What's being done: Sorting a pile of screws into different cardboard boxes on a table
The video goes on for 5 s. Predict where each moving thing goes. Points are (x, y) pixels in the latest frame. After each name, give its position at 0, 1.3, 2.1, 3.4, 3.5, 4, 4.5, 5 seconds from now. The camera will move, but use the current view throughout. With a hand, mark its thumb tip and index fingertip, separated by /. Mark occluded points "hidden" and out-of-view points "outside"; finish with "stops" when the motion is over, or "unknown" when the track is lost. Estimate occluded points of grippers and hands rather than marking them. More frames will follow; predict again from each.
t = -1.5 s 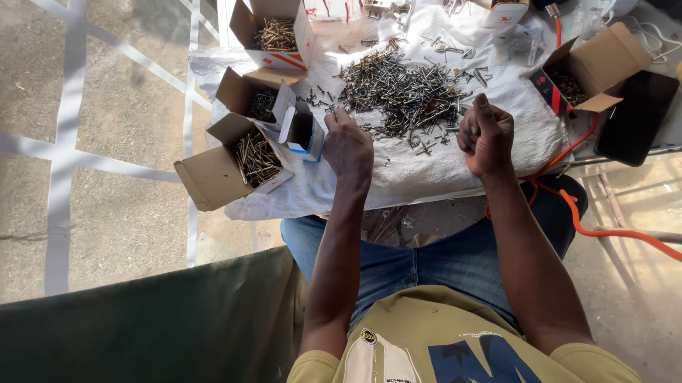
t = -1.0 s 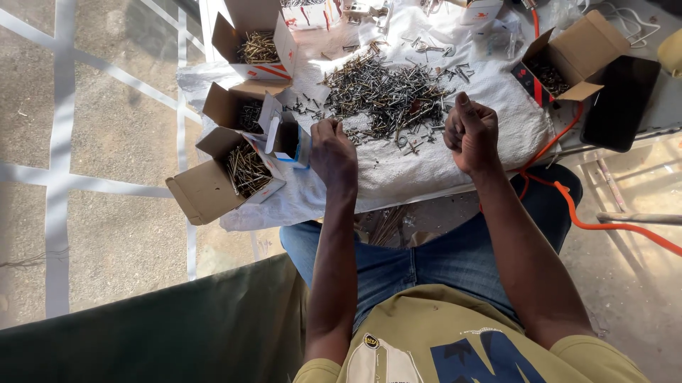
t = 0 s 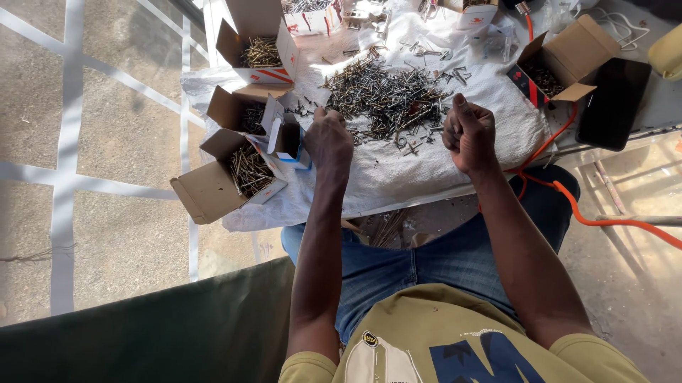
handful of small dark screws: hidden hidden (461, 131) (459, 126) (451, 124) (457, 126) (456, 126) (447, 123)
left hand: (339, 127)/(341, 125) (325, 127)/(325, 127) (349, 114)/(347, 112) (355, 102)/(354, 104) (392, 101)/(388, 102) (334, 106)/(329, 101) (336, 100)/(336, 99) (376, 102)/(376, 98)
right hand: (458, 94)/(459, 131) (470, 92)/(466, 124) (462, 93)/(455, 125) (461, 93)/(454, 120) (451, 92)/(444, 117) (458, 93)/(450, 120) (457, 94)/(450, 119) (446, 92)/(436, 115)

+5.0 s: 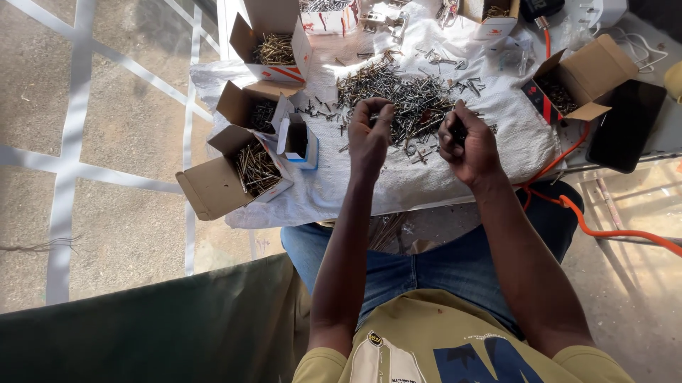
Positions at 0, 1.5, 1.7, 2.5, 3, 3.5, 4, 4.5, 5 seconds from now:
handful of small dark screws: (459, 132) (471, 143) (485, 142) hidden hidden hidden hidden hidden hidden
left hand: (389, 106)/(388, 102) (417, 125)/(409, 117) (403, 125)/(402, 119) (389, 123)/(390, 119) (375, 120)/(378, 117) (381, 115)/(385, 109) (408, 126)/(401, 109) (381, 119)/(382, 118) (392, 124)/(395, 109)
right hand: (460, 100)/(448, 123) (468, 121)/(454, 107) (486, 117)/(479, 95) (547, 62)/(549, 73) (439, 120)/(441, 110) (411, 127)/(408, 115) (430, 117)/(418, 109) (424, 115)/(422, 105) (425, 117)/(424, 115)

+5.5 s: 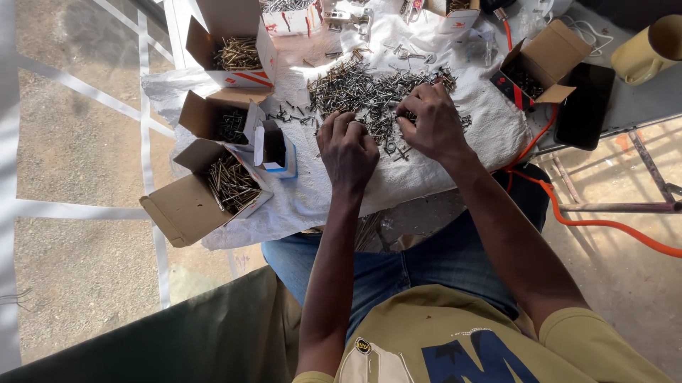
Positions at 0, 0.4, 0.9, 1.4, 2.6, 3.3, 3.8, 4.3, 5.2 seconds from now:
left hand: (362, 136)/(364, 135) (359, 135)/(362, 135) (356, 134)/(360, 134) (336, 136)/(345, 131) (335, 135)/(345, 133) (337, 135)/(346, 133) (358, 135)/(363, 136) (330, 138)/(338, 129) (326, 138)/(335, 135)
right hand: (400, 118)/(398, 112) (399, 106)/(398, 101) (382, 118)/(380, 113) (377, 119)/(376, 117) (373, 103)/(376, 103) (391, 94)/(391, 96) (388, 130)/(390, 127) (404, 84)/(401, 97) (371, 99)/(379, 100)

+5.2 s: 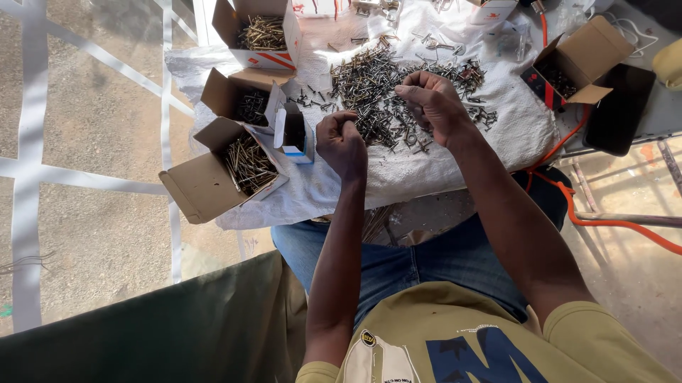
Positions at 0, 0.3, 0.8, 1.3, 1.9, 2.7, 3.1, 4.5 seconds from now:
handful of small dark screws: (425, 108) (421, 108) (441, 115) (461, 123) (479, 121) (459, 124) (481, 119) (467, 129)
left hand: (348, 125)/(357, 122) (347, 124)/(357, 121) (346, 126)/(355, 121) (355, 130)/(348, 124) (430, 122)/(436, 109) (464, 138)/(463, 131) (377, 124)/(375, 116) (359, 114)/(360, 107)
right hand: (397, 87)/(404, 89) (409, 95)/(405, 96) (389, 124)/(390, 119) (458, 93)/(453, 108) (486, 89)/(477, 97) (466, 106)/(453, 83) (499, 83)/(486, 106) (474, 93)/(460, 124)

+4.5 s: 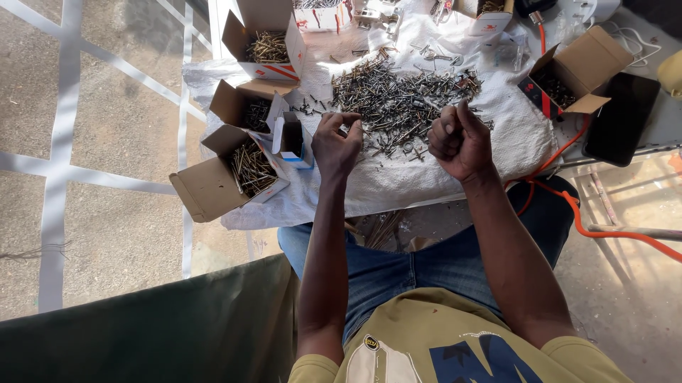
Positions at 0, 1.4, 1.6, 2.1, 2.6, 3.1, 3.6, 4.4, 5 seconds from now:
left hand: (357, 120)/(358, 114) (350, 107)/(357, 104) (355, 107)/(360, 117) (357, 116)/(358, 117) (350, 128)/(354, 133) (356, 102)/(359, 105) (374, 118)/(372, 116) (380, 124)/(379, 117) (367, 107)/(361, 107)

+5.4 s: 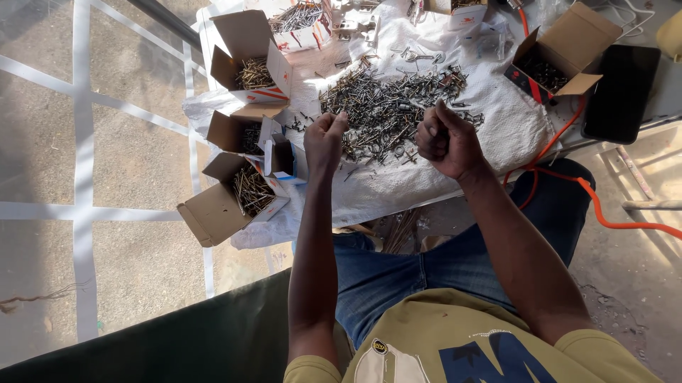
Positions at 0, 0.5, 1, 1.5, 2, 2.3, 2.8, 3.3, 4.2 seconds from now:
left hand: (345, 113)/(350, 127) (353, 129)/(352, 118) (358, 124)/(357, 118) (345, 112)/(347, 114) (366, 123)/(362, 137) (374, 146)/(379, 135) (361, 136)/(359, 132) (372, 136)/(366, 138) (344, 136)/(350, 138)
right hand: (441, 101)/(435, 133) (441, 100)/(435, 132) (440, 100)/(434, 133) (440, 100)/(434, 132) (439, 101)/(434, 132) (441, 100)/(435, 133) (440, 100)/(436, 132) (440, 99)/(434, 133) (448, 90)/(435, 117)

